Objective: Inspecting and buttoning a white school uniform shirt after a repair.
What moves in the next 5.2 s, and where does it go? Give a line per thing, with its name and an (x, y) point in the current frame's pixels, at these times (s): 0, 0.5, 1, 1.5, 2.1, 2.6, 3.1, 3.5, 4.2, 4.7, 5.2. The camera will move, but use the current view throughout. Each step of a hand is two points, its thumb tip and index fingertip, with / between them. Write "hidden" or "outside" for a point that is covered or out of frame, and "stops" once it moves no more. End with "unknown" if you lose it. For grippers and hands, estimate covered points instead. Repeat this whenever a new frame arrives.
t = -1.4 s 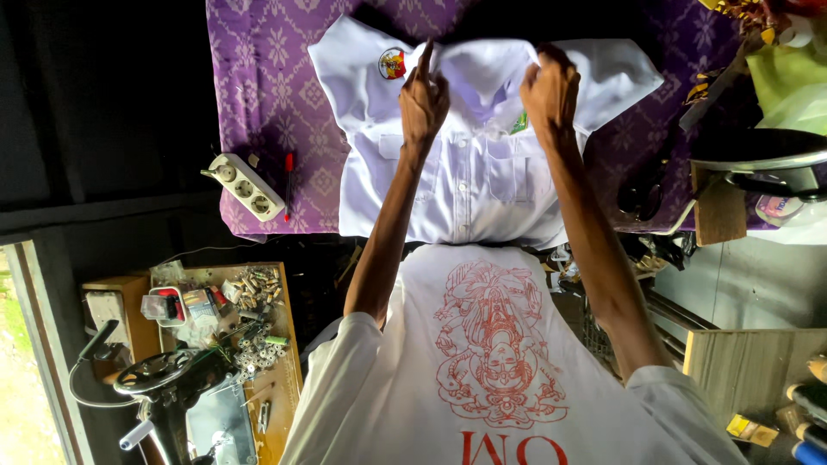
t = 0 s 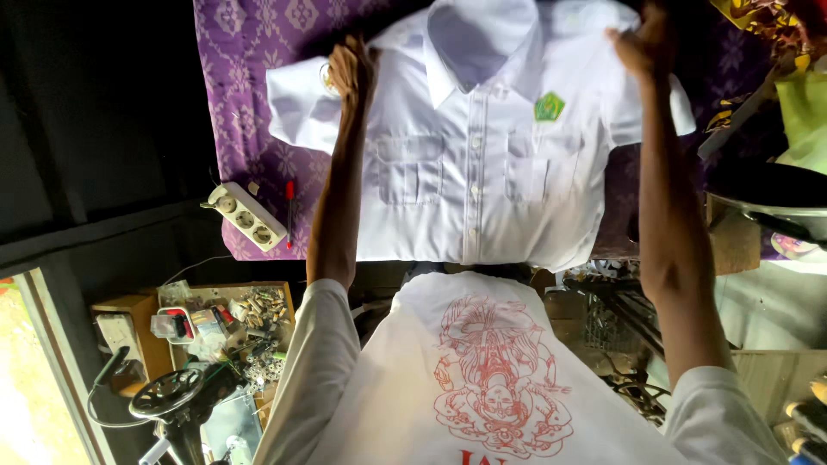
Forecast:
white school uniform shirt: (476, 161) (483, 138) (483, 138) (483, 150) (480, 189) (484, 223) (478, 233) (479, 250) (483, 250) (485, 253) (485, 245)
left hand: (379, 48)/(350, 38) (430, 86)/(412, 49) (410, 154)/(389, 124) (357, 245)/(346, 237) (374, 283)/(358, 268) (396, 319)/(384, 302) (372, 323)/(366, 315) (376, 334)/(368, 324) (361, 338)/(359, 326) (366, 339)/(362, 328) (363, 321)/(364, 312)
right hand: (598, 51)/(621, 47) (520, 102)/(538, 74) (532, 174)/(551, 153) (578, 263)/(593, 264) (575, 316)/(586, 301) (576, 337)/(581, 330) (591, 329)/(592, 325) (579, 335)/(590, 325) (595, 329)/(597, 328) (598, 323)/(608, 337) (598, 318)/(602, 328)

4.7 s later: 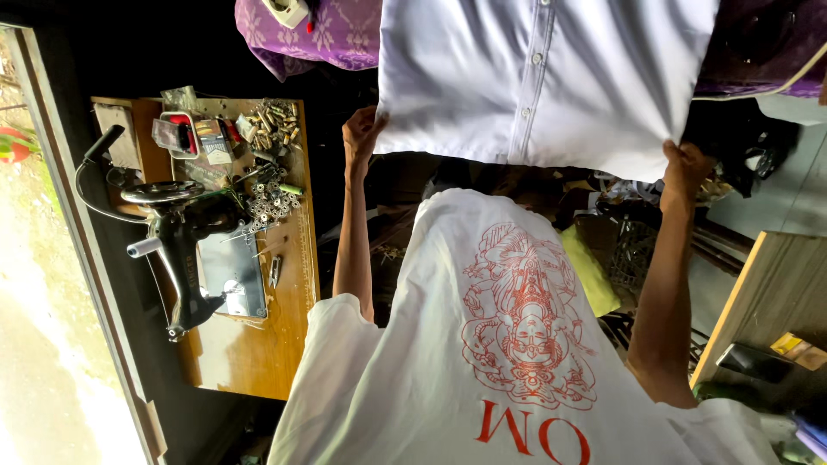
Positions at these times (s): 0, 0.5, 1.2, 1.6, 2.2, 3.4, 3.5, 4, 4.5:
white school uniform shirt: (538, 58) (540, 51) (543, 47) (544, 43) (548, 6) outside outside outside outside
left hand: (387, 113)/(382, 111) (385, 98)/(386, 100) (389, 75)/(384, 95) (386, 73)/(386, 86) (383, 96)/(379, 100) outside outside outside outside
right hand: (668, 141)/(679, 156) (670, 132)/(672, 147) (679, 108)/(681, 120) (686, 111)/(692, 110) (662, 130)/(670, 132) outside outside outside outside

